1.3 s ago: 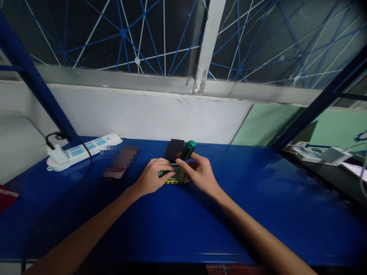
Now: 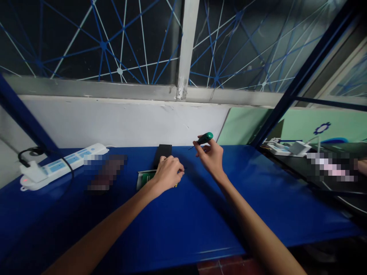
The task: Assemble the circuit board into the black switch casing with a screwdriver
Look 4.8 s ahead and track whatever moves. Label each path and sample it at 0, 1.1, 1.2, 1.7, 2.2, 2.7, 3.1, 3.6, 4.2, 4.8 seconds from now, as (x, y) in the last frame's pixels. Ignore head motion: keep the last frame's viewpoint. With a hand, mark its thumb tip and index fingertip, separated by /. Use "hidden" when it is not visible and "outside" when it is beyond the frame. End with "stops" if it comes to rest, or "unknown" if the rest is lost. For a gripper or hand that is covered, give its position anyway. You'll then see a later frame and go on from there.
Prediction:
green and black screwdriver: (202, 141) (156, 145) (158, 149) (156, 150) (156, 151) (149, 153) stops
left hand: (181, 172)/(183, 175) (143, 171)/(146, 171) (142, 172)/(146, 171) (144, 173)/(148, 173) (145, 173)/(148, 173) (147, 174)/(150, 172) (149, 171)/(152, 172) stops
right hand: (195, 143)/(197, 139) (152, 148)/(156, 153) (152, 152)/(156, 156) (149, 156)/(154, 160) (149, 155)/(156, 159) (144, 160)/(151, 162) (147, 159)/(148, 152) (146, 160)/(151, 161) (146, 159)/(148, 155) (147, 159)/(149, 156)

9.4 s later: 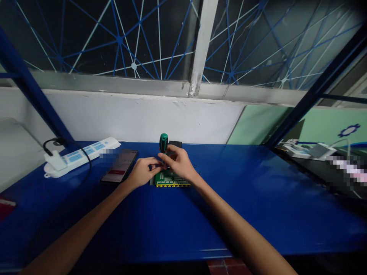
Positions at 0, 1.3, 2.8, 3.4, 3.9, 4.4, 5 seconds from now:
right hand: (159, 155)/(162, 156) (160, 154)/(161, 154) (160, 153)/(162, 157) (161, 153)/(160, 152) (163, 150)/(162, 150) (161, 152)/(161, 152) (164, 148)/(164, 148)

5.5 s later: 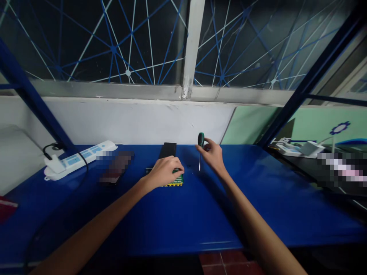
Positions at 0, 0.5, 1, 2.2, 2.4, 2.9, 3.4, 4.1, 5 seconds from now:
green and black screwdriver: (201, 144) (196, 160) (197, 162) (191, 155) stops
green circuit board with yellow ports: (172, 180) (172, 180) (172, 180) (165, 176) (165, 169) (165, 161) (166, 157) (163, 158) (164, 159)
left hand: (182, 172)/(184, 173) (187, 171)/(190, 169) (150, 168)/(151, 164) (149, 181)/(157, 162) (150, 176)/(153, 156) (150, 168)/(154, 150) (151, 164)/(152, 149) (150, 160)/(146, 167) (155, 168)/(145, 168)
right hand: (197, 145)/(200, 140) (195, 164)/(196, 157) (193, 160)/(198, 151) (175, 185)/(183, 174) (175, 176)/(182, 167) (177, 169)/(182, 155) (177, 165)/(183, 151) (178, 162)/(185, 163) (178, 162)/(183, 168)

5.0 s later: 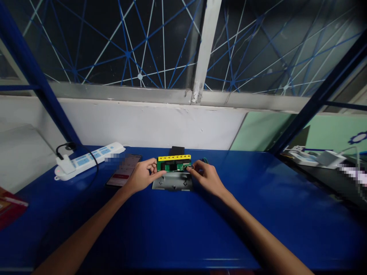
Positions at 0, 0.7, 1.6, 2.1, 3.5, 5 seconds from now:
green and black screwdriver: (205, 160) (205, 160) (205, 160) (205, 160) (208, 169) (212, 155)
green circuit board with yellow ports: (174, 163) (174, 164) (174, 166) (175, 179) (176, 182) (177, 183)
left hand: (165, 172)/(155, 172) (165, 172)/(157, 174) (163, 172)/(162, 154) (163, 189)/(163, 173) (165, 188)/(167, 168) (171, 197)/(174, 174)
right hand: (189, 168)/(194, 174) (189, 168)/(196, 173) (185, 177)/(186, 161) (187, 188)/(187, 173) (206, 163)/(210, 162) (213, 152)/(214, 151)

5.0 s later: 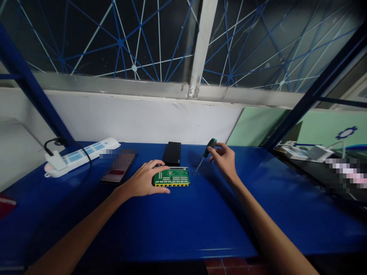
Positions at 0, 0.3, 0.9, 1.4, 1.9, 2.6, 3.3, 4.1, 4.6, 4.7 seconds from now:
green and black screwdriver: (208, 150) (201, 150) (194, 154) (194, 152) (196, 152) (196, 152) (189, 156) (186, 157) (172, 149) (173, 150)
left hand: (167, 192)/(170, 169) (173, 179)/(174, 171) (174, 175)/(174, 178) (173, 176)/(173, 179) (172, 175)/(173, 177) (174, 176)/(173, 175) (169, 186)/(172, 171) stops
right hand: (209, 147)/(211, 146) (204, 147)/(206, 148) (198, 150)/(201, 152) (197, 151)/(201, 151) (197, 151)/(202, 151) (197, 151)/(202, 150) (188, 161)/(192, 149) (185, 164)/(188, 150) (170, 152)/(169, 138) (170, 153)/(170, 139)

